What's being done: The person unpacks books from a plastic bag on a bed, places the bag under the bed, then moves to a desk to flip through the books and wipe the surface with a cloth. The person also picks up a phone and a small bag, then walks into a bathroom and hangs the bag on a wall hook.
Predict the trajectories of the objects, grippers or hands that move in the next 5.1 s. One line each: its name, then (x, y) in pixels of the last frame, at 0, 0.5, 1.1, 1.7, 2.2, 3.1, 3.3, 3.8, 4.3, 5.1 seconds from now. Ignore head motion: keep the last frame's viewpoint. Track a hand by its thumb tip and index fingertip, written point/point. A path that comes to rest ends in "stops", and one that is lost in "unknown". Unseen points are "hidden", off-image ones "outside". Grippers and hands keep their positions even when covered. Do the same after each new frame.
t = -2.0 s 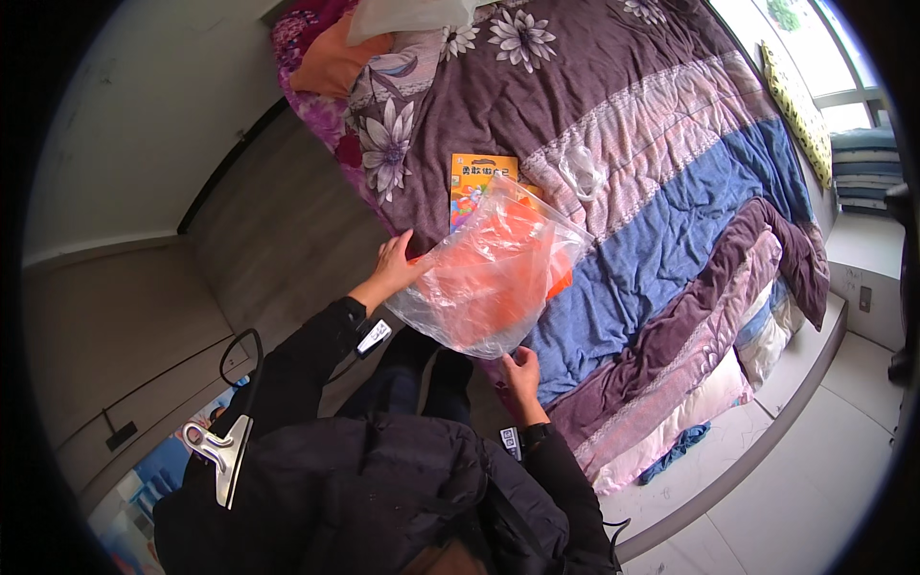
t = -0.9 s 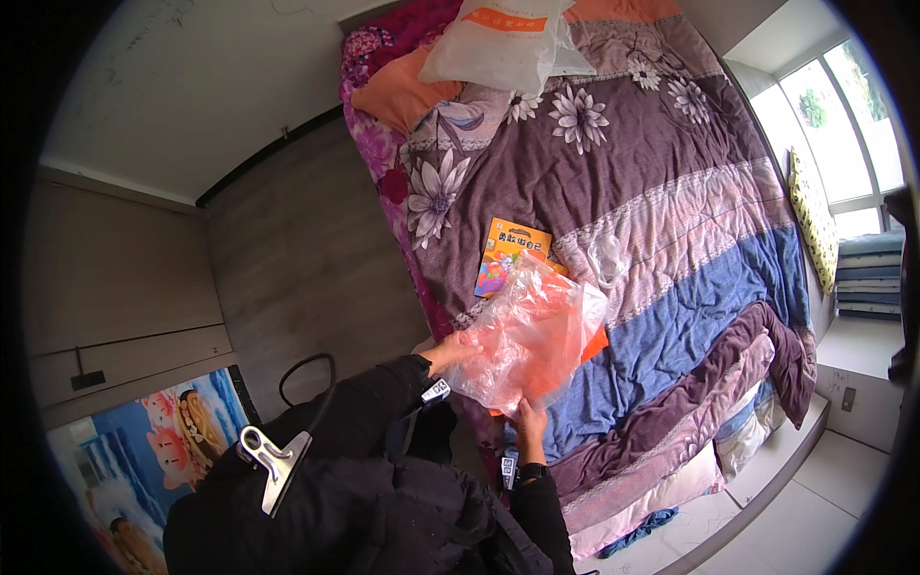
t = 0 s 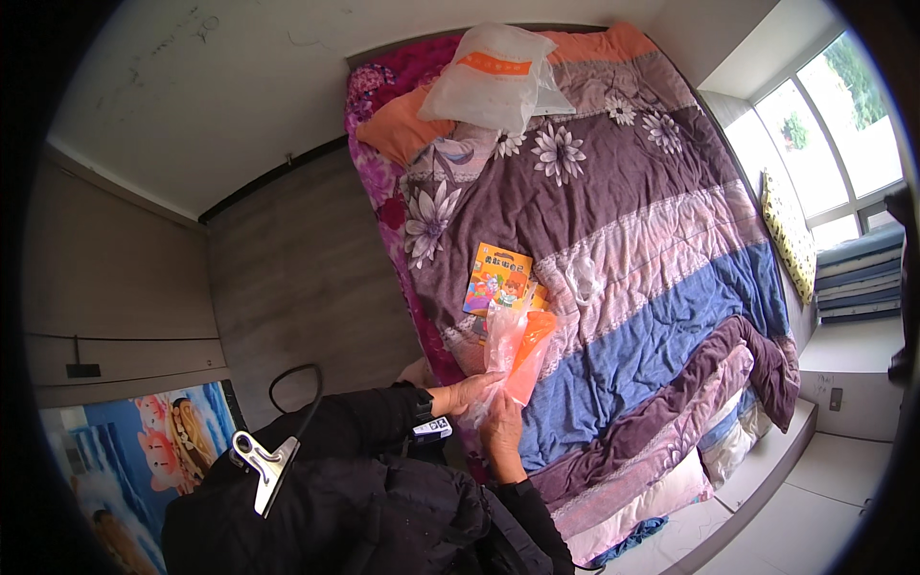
bundle of orange and clear plastic bags: (510, 359) (519, 325) (501, 314) (533, 325) (524, 359) (487, 358) (487, 352) (521, 332) (571, 190) (528, 133)
white plastic bag with orange stripe: (490, 78) (490, 78) (490, 78) (497, 145) (440, 141) (442, 153) (443, 155) (441, 145) (413, 137) (398, 117)
left hand: (502, 383)/(509, 385) (493, 361)/(502, 350) (474, 144)/(479, 144) (472, 236)/(483, 240) (372, 103)/(383, 89) (501, 234)/(510, 216) (511, 248)/(529, 240) (480, 212)/(502, 201) (430, 186)/(441, 157) (477, 130)/(482, 126)
right hand: (490, 408)/(500, 389) (544, 378)/(549, 372) (509, 330)/(509, 322) (535, 337)/(539, 334) (530, 374)/(538, 368) (489, 375)/(499, 372) (491, 370)/(503, 368) (521, 354)/(528, 348) (542, 209)/(556, 208) (481, 165)/(491, 154)

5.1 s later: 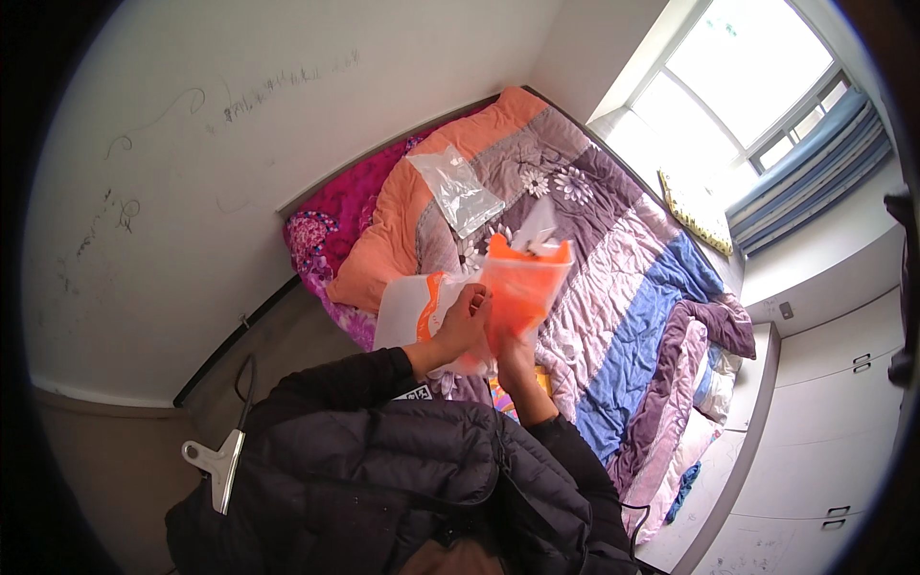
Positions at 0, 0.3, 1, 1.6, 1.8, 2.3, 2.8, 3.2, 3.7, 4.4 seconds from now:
bundle of orange and clear plastic bags: (523, 287) (507, 310) (461, 348) (419, 381) (411, 373) (340, 286) (300, 339) (305, 239) (336, 244) hidden
white plastic bag with orange stripe: (424, 313) (393, 308) (394, 345) (359, 361) (356, 328) (296, 292) (261, 294) (273, 199) (318, 220) (344, 196)
translucent plastic pouch with blue logo: (457, 188) (457, 188) (457, 188) (457, 188) (457, 188) (457, 188) (457, 188) (457, 188) (457, 188) (466, 205)
left hand: (490, 303)/(488, 294) (485, 316)/(486, 309) (449, 318)/(460, 310) (432, 358)/(434, 339) (425, 368)/(438, 358) (282, 279)/(288, 274) (291, 279)/(299, 282) (304, 271)/(319, 279) (314, 237)/(320, 246) (323, 222)/(329, 228)
right hand: (500, 326)/(500, 312) (466, 360)/(462, 356) (457, 366)/(450, 368) (421, 378)/(414, 369) (412, 358)/(410, 338) (367, 298)/(359, 276) (310, 327)/(300, 312) (336, 265)/(338, 260) (392, 221)/(385, 224) (480, 240)/(482, 245)

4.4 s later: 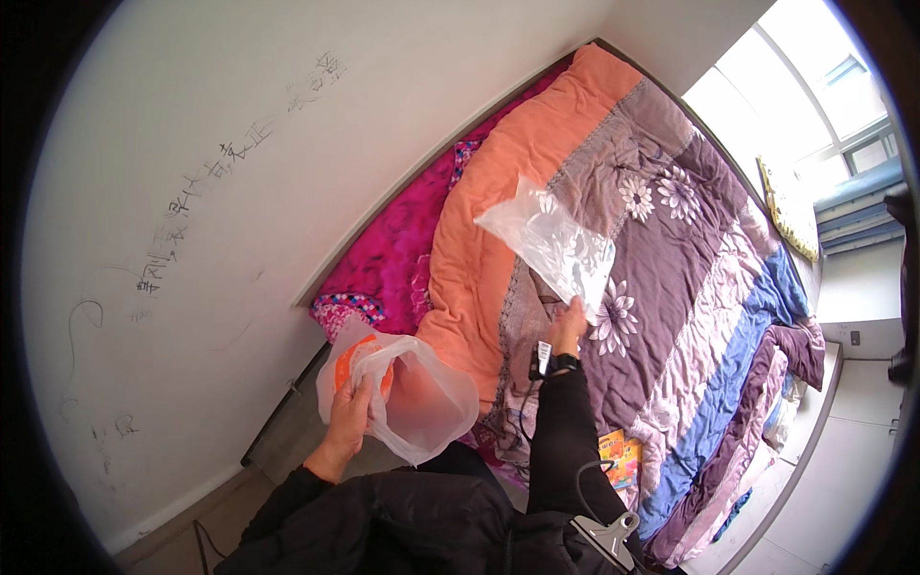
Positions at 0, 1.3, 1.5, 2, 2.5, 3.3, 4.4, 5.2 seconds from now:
white plastic bag with orange stripe: (397, 388) (356, 454) (377, 492) (443, 563) outside outside outside outside
translucent plastic pouch with blue logo: (552, 244) (486, 484) (500, 512) outside outside outside outside outside
left hand: (368, 378)/(378, 376) (389, 427)/(402, 416) (414, 461)/(427, 454) (526, 562)/(521, 553) outside outside outside outside
right hand: (574, 295)/(575, 296) (602, 542)/(621, 529) outside outside outside outside unknown

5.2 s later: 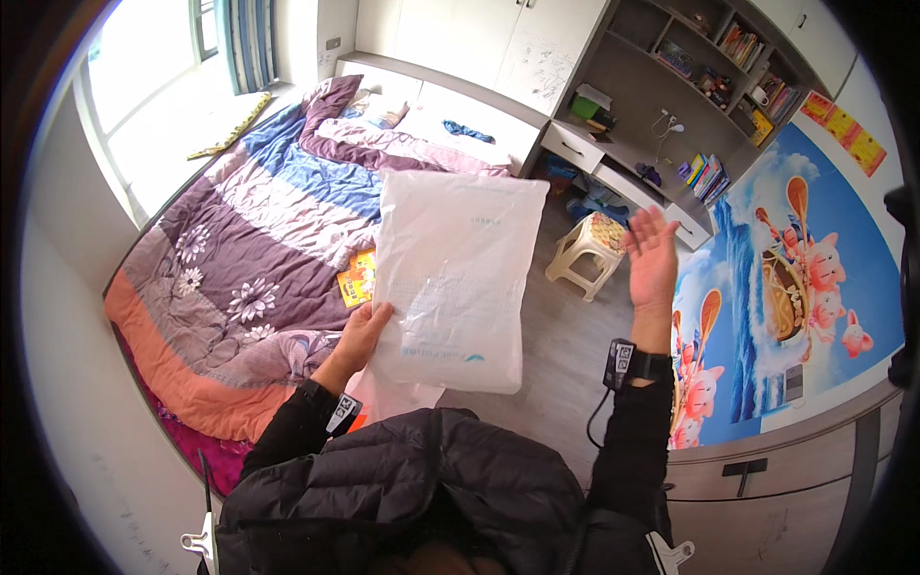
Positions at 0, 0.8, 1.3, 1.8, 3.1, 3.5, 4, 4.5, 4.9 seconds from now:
white plastic bag with orange stripe: (391, 398) (387, 368) (399, 374) (381, 376) (383, 352) (397, 371) (425, 390) (413, 382) (374, 372)
translucent plastic pouch with blue logo: (453, 280) (510, 225) (478, 259) (477, 314) (503, 273) (522, 257) (513, 267) (470, 282) (461, 297)
left hand: (389, 305)/(399, 312) (399, 296)/(388, 272) (400, 288)/(412, 294) (433, 303)/(419, 330) (364, 278)/(362, 279) (425, 339)/(425, 327) (438, 339)/(435, 338) (416, 325)/(419, 319) (385, 312)/(389, 301)
right hand: (666, 226)/(645, 215) (556, 251)/(556, 244) (533, 277)/(524, 274) (511, 295)/(529, 255) (546, 260)/(529, 255) (578, 248)/(548, 239) (573, 260)/(547, 251) (549, 278)/(579, 226) (510, 280)/(517, 247)

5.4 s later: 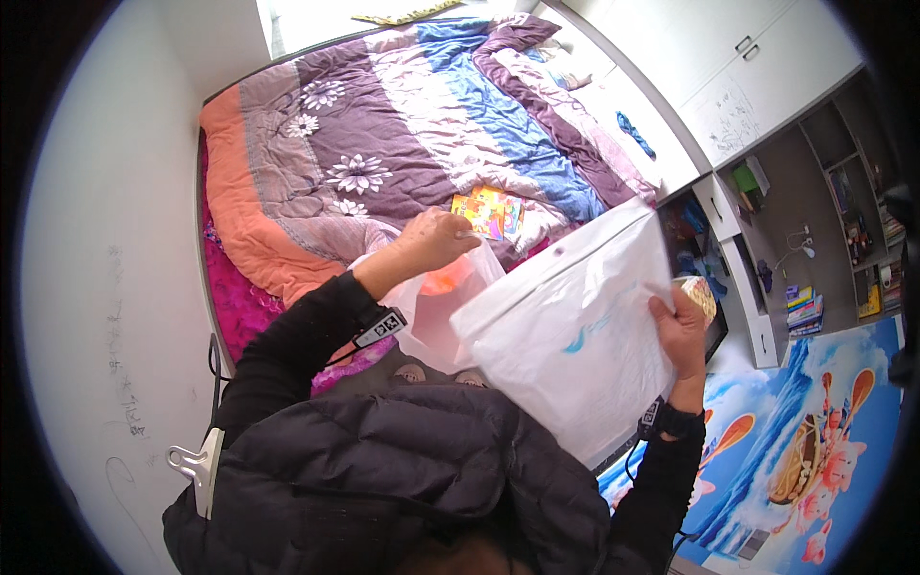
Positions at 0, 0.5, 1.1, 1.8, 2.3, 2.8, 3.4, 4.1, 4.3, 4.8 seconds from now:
white plastic bag with orange stripe: (438, 299) (468, 275) (525, 304) (568, 298) (590, 320) (480, 344) (503, 381) (616, 341) (640, 338) (640, 318)
translucent plastic pouch with blue logo: (575, 331) (508, 372) (510, 373) hidden hidden hidden hidden hidden hidden hidden
left hand: (476, 244)/(466, 236) (552, 289)/(548, 283) (495, 340)/(502, 333) (489, 335)/(499, 331) (532, 383)/(545, 380) (541, 409)/(551, 413) (544, 370)/(555, 373) (625, 300)/(632, 301) (656, 313)/(665, 311) (677, 251)/(681, 255)
right hand: (648, 299)/(644, 285) (518, 307)/(514, 298) (550, 333)/(541, 318) (560, 320)/(561, 309) (573, 317)/(575, 305) (480, 383)/(476, 366) (498, 378)/(492, 362) (616, 381)/(642, 338) (612, 374)/(645, 337) (627, 379)/(634, 363)

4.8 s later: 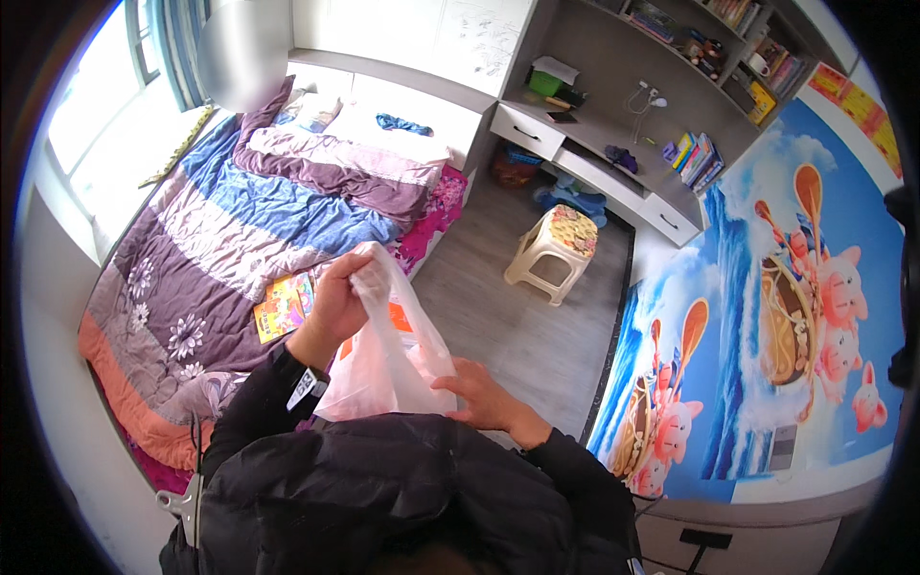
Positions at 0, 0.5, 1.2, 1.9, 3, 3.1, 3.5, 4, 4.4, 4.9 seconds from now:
white plastic bag with orange stripe: (388, 352) (442, 239) (508, 267) (539, 252) (483, 269) (483, 267) (484, 275) (479, 275) (480, 264) (496, 259)
magenta floral bed sheet: (431, 218) (431, 218) (431, 218) (431, 218) (431, 218) (431, 218) (433, 210) (437, 166) (436, 196) (436, 196)
left hand: (370, 256)/(377, 256) (440, 206)/(457, 206) (498, 250)/(508, 257) (529, 254)/(524, 237) (454, 242)/(445, 247) (447, 243)/(440, 247) (435, 231)/(437, 231) (447, 157)/(446, 153) (454, 205)/(459, 210) (436, 234)/(439, 236)
right hand: (446, 409)/(441, 389) (498, 270)/(508, 268) (526, 285)/(523, 294) (535, 248)/(528, 260) (492, 261)/(489, 259) (494, 262)/(492, 261) (497, 271)/(493, 275) (494, 273)/(488, 280) (493, 263)/(489, 268) (505, 259)/(507, 262)

